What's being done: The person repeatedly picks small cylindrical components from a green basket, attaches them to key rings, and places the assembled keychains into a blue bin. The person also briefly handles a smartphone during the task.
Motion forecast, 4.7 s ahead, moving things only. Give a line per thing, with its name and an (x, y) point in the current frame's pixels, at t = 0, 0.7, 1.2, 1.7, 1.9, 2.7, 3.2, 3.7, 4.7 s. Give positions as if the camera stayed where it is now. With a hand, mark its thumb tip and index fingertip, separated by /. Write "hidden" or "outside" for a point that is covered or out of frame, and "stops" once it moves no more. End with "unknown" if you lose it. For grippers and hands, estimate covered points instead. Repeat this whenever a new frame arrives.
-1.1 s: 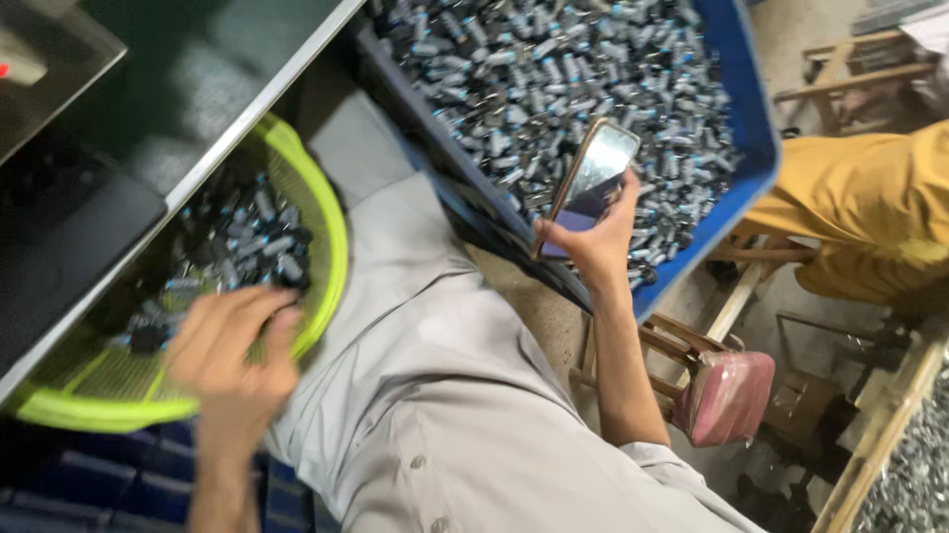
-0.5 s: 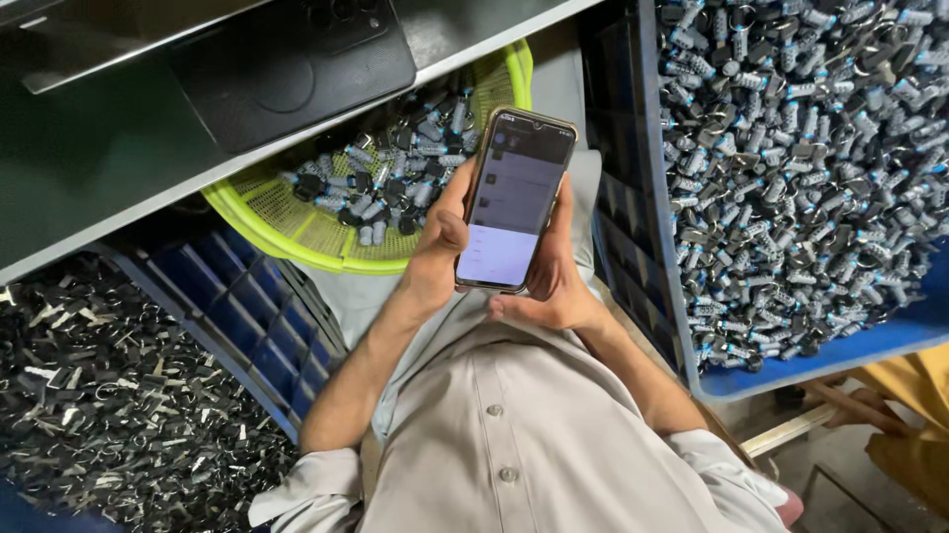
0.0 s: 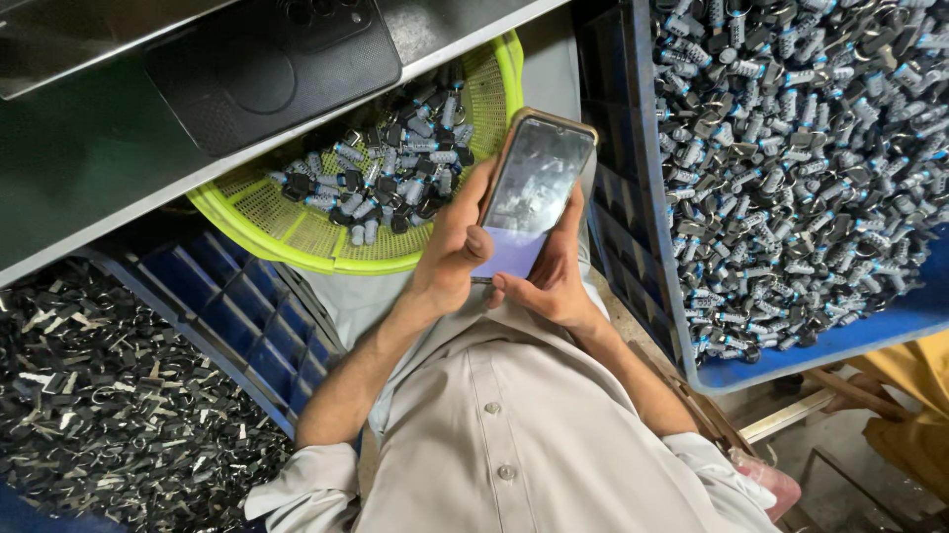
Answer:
smartphone with pink-gold back: (531, 198) (505, 243) (476, 276) (424, 274) (381, 269) (98, 434) (136, 427) (109, 418) outside
left hand: (472, 240)/(510, 150) (419, 175)/(526, 146) (457, 180)/(519, 185) (406, 209)/(452, 174) (395, 271)/(378, 186) (166, 344)/(20, 412) (159, 370)/(104, 426) (147, 393)/(133, 409) (278, 238)/(225, 235)
right hand: (499, 277)/(568, 169) (561, 277)/(527, 190) (541, 245)/(450, 257) (515, 223)/(450, 236) (454, 191)/(413, 178) (375, 182)/(351, 146) (397, 194)/(365, 167) (385, 151)/(365, 137) (367, 141)/(363, 110)

